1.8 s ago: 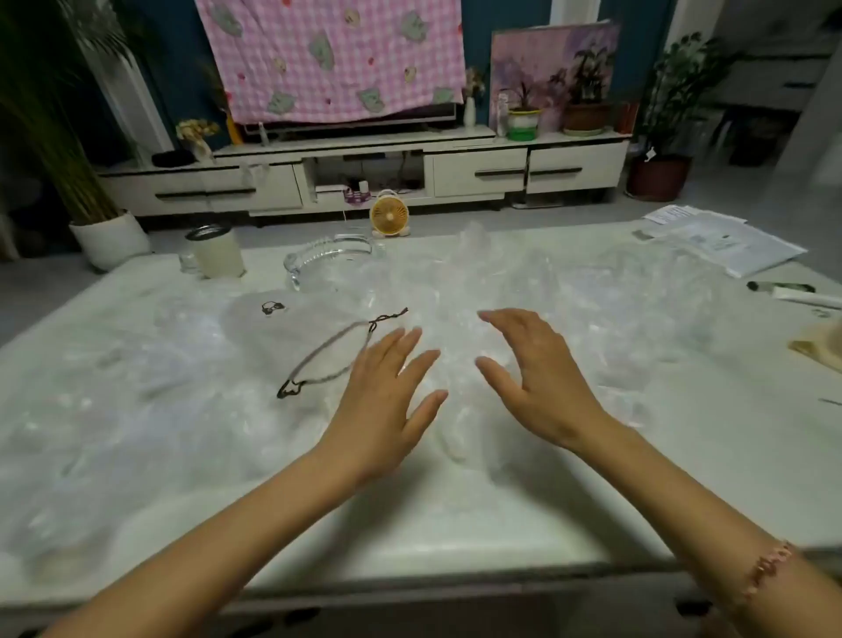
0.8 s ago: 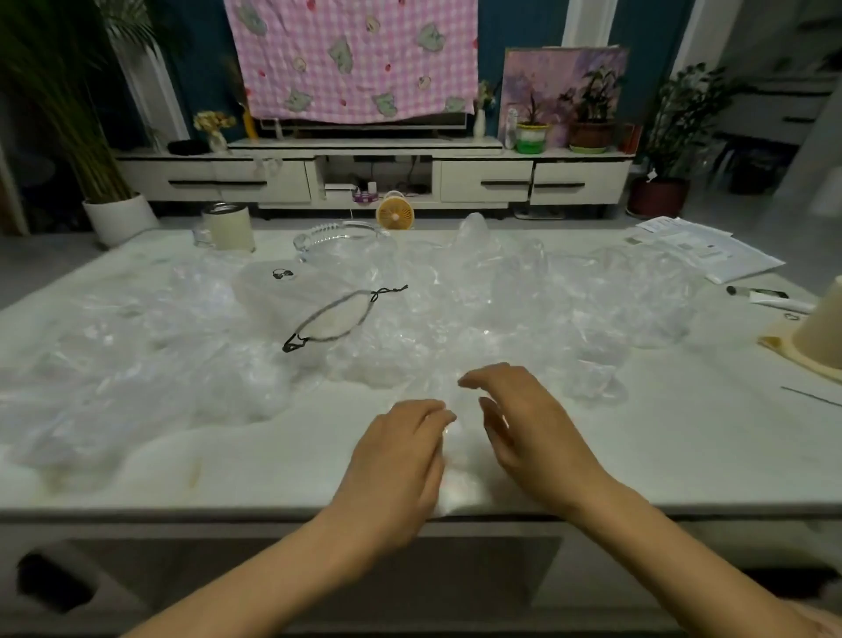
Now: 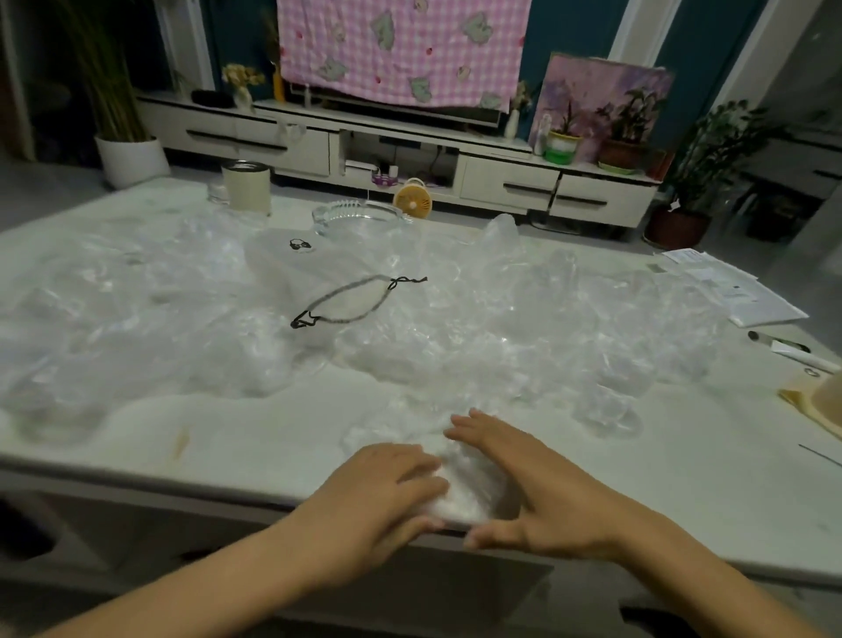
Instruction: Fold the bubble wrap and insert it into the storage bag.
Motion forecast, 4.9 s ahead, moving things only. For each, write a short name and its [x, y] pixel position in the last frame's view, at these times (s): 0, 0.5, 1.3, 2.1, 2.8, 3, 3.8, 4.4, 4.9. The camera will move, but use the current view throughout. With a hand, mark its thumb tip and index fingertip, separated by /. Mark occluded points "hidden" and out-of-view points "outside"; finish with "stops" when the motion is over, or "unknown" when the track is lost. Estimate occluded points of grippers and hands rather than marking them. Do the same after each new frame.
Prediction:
clear plastic wrap piece: [441, 467] [428, 474] [410, 439] [453, 473] [443, 480] [419, 449] [437, 423] [448, 419] [447, 436]
left hand: [444, 510]/[441, 495] [405, 523]/[418, 472] [348, 449]/[322, 451] [423, 370]/[414, 387] [450, 424]/[461, 429] [423, 414]/[439, 421] [458, 418]/[436, 421] [435, 426]/[441, 400] [414, 430]/[437, 438]
right hand: [453, 541]/[434, 422] [463, 495]/[448, 477] [459, 398]/[475, 408] [428, 405]/[437, 413] [457, 404]/[434, 397] [478, 418]/[440, 358] [435, 427]/[435, 436] [461, 437]/[448, 409] [444, 433]/[445, 419]

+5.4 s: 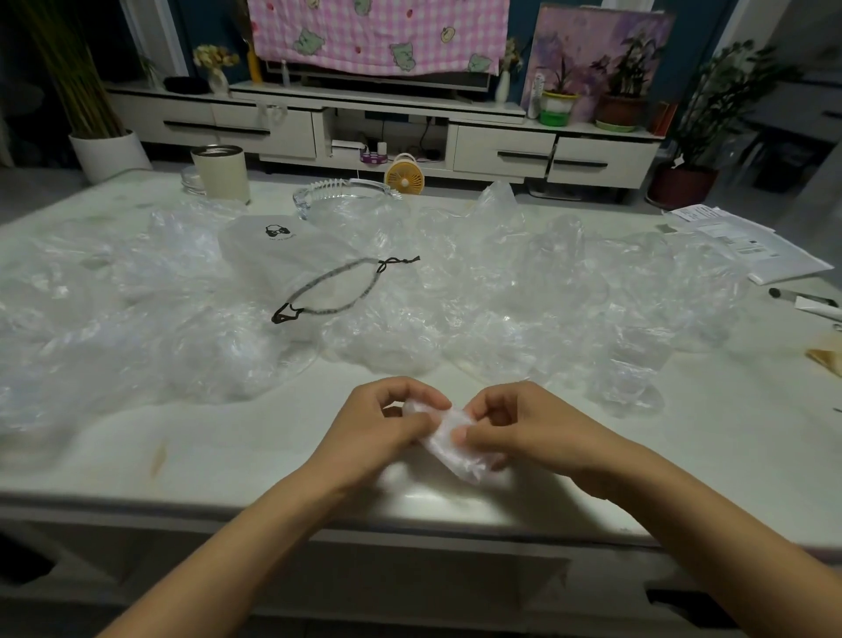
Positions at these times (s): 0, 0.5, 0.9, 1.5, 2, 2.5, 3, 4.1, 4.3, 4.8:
translucent drawstring storage bag: [296, 263] [296, 263] [296, 263] [369, 201] [590, 209] [778, 360] outside [786, 350] stops
clear plastic wrap piece: [451, 441] [438, 397] [450, 368] [403, 236] [560, 236] hidden hidden hidden hidden hidden
clear plastic wrap piece: [625, 388] [625, 388] [625, 388] [625, 388] [625, 388] [625, 388] [625, 385] [469, 427] [463, 432] [478, 413]
left hand: [442, 421]/[451, 412] [460, 399]/[466, 403] [346, 292]/[327, 246] [307, 164]/[322, 125] [560, 110]/[567, 134] [679, 340]/[673, 311] [618, 353]/[612, 360] [431, 419]/[462, 418] [443, 382]/[452, 411] [464, 417]/[466, 410]
right hand: [450, 436]/[454, 435] [443, 406]/[444, 397] [449, 370]/[468, 346] [403, 223]/[417, 214] [590, 174]/[572, 139] [836, 385]/[837, 342] [823, 385]/[789, 362] [503, 429]/[495, 430] [529, 430]/[515, 443] [487, 402]/[488, 385]

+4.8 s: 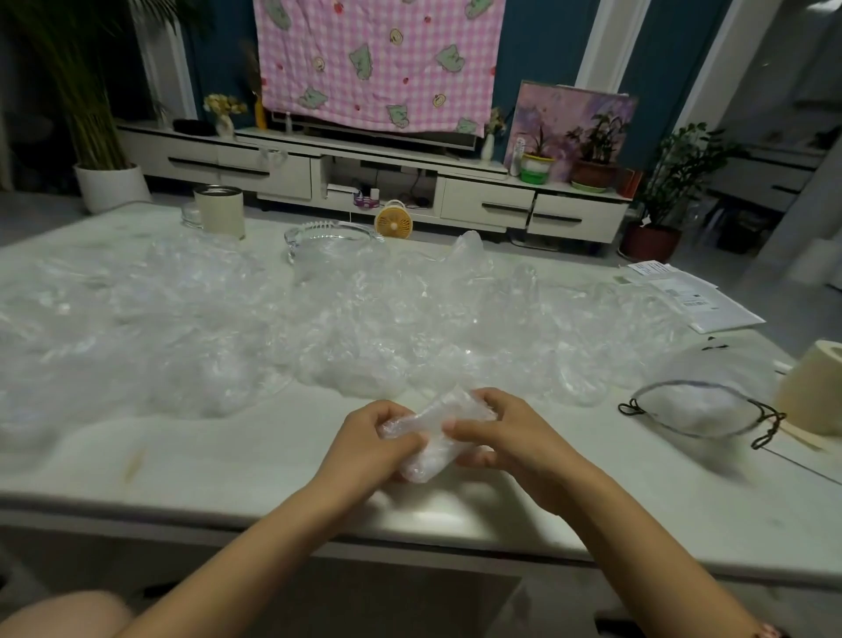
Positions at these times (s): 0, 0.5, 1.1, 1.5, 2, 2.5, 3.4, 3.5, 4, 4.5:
translucent drawstring storage bag: [705, 388] [705, 388] [705, 388] [719, 376] [743, 382] [705, 403] [714, 411] stops
clear plastic wrap piece: [434, 434] [453, 442] [635, 450] [694, 421] [693, 416] hidden hidden hidden hidden hidden
clear plastic wrap piece: hidden hidden hidden hidden hidden hidden [508, 365] [485, 386] [387, 385] [380, 494]
left hand: [420, 436]/[421, 428] [446, 418]/[461, 426] [615, 413]/[618, 424] [648, 394]/[648, 372] [711, 407]/[704, 403] [645, 385]/[629, 372] [505, 316]/[513, 317] [484, 345]/[498, 352] [332, 347]/[348, 345] [333, 450]/[346, 463]
right hand: [439, 421]/[443, 408] [459, 457]/[447, 435] [646, 443]/[663, 433] [709, 422]/[728, 416] [697, 435]/[724, 402] [712, 423]/[719, 400] [583, 360]/[579, 318] [531, 351]/[546, 317] [442, 372]/[455, 372] [432, 525]/[435, 499]

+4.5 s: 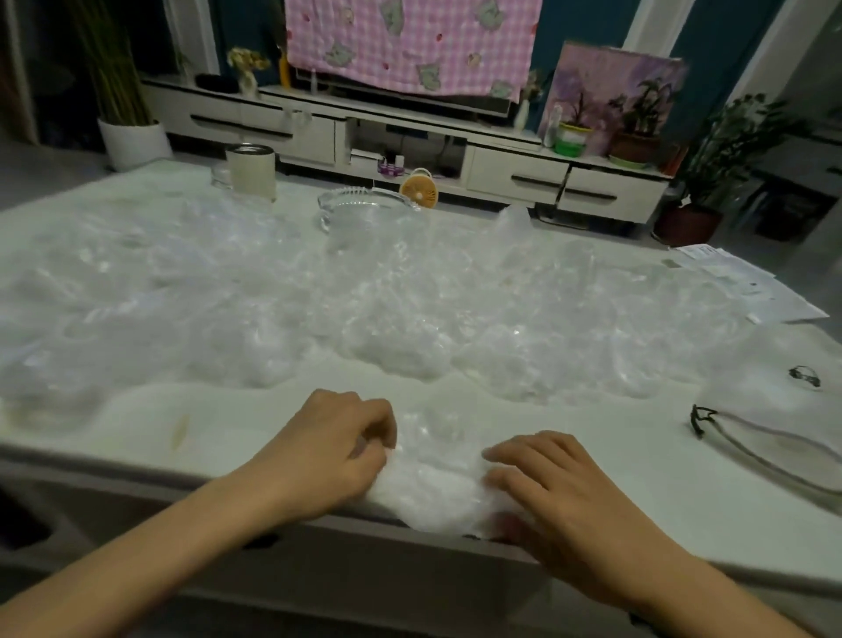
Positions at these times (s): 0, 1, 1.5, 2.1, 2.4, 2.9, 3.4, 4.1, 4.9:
clear plastic wrap piece: [434, 480] [459, 486] [461, 468] [462, 416] [466, 420] [508, 519] [488, 497] [461, 460] [483, 429]
left hand: [387, 433]/[400, 446] [464, 466]/[455, 384] [450, 519]/[437, 468] [424, 375]/[399, 415] [424, 383]/[390, 367] [486, 448]/[452, 441] [468, 416]/[468, 422] [461, 418]/[484, 421] [523, 423]/[488, 431]
right hand: [487, 516]/[489, 489] [470, 463]/[453, 398] [490, 528]/[490, 504] [508, 389]/[532, 431] [516, 393]/[537, 402] [462, 450]/[446, 411] [475, 410]/[464, 401] [526, 433]/[488, 362] [483, 426]/[496, 448]

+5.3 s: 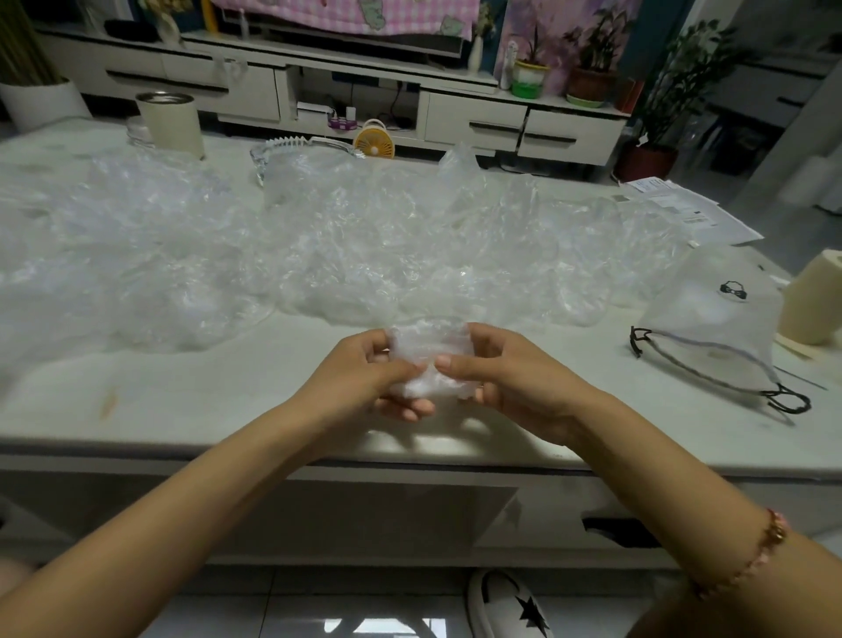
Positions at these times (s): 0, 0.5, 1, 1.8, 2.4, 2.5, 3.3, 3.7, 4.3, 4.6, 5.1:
clear plastic wrap piece: [432, 358] [459, 367] [502, 393] [685, 375] [741, 336] hidden hidden hidden hidden hidden hidden
clear plastic wrap piece: hidden hidden hidden hidden hidden hidden [646, 299] [565, 397] [410, 415] [436, 400] [424, 387]
left hand: [426, 365]/[432, 353] [422, 377]/[445, 368] [499, 374]/[497, 388] [640, 350]/[640, 345] [713, 315]/[731, 299] [716, 329]/[733, 319] [622, 266]/[637, 257] [492, 375]/[487, 374] [375, 404]/[384, 358] [404, 417]/[411, 413] [339, 307]/[363, 316]
right hand: [428, 367]/[421, 344] [487, 337]/[469, 355] [498, 399]/[486, 377] [684, 368]/[683, 372] [734, 354]/[773, 323] [774, 326]/[788, 294] [788, 334]/[789, 286] [711, 326]/[688, 292] [412, 414]/[406, 352] [484, 339]/[459, 310] [496, 289]/[490, 291]

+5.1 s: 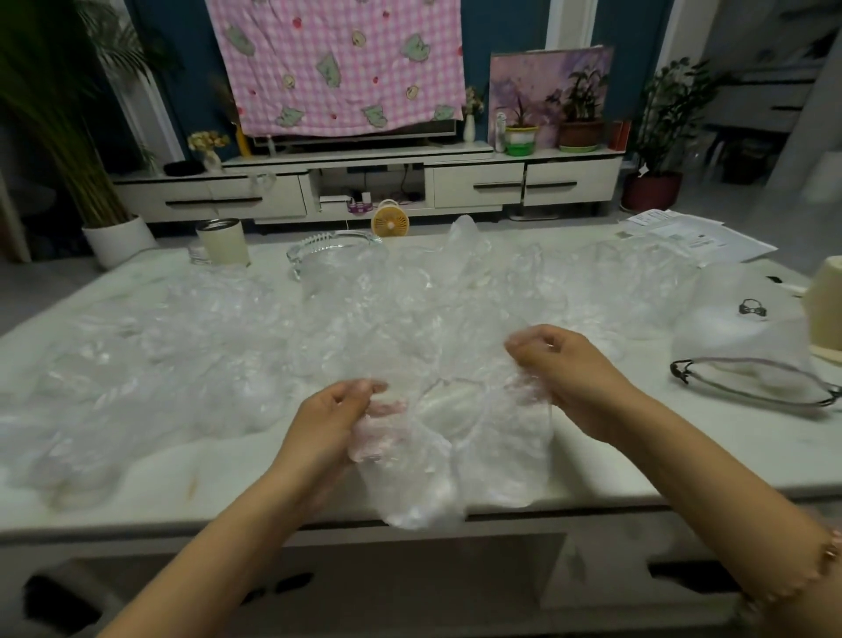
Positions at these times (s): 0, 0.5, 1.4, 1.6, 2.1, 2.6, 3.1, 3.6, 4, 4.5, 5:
clear plastic wrap piece: [454, 441] [475, 473] [463, 469] [466, 470] [462, 420] [437, 427] [486, 504] [459, 500] [473, 504] [422, 477] [431, 441]
left hand: [372, 379]/[392, 384] [460, 417]/[462, 383] [442, 473]/[442, 460] [453, 548]/[446, 473] [420, 401]/[416, 442] [378, 392]/[359, 397] [433, 410]/[400, 440] [426, 408]/[424, 420] [395, 384]/[436, 412] [413, 415]/[431, 423] [445, 422]/[441, 428]
right hand: [504, 344]/[499, 346] [453, 348]/[459, 329] [489, 485]/[471, 424] [537, 537]/[507, 497] [506, 380]/[508, 406] [476, 378]/[505, 377] [417, 463]/[404, 407] [426, 415]/[433, 416] [468, 424]/[440, 440] [462, 470]/[418, 388] [426, 452]/[433, 462]

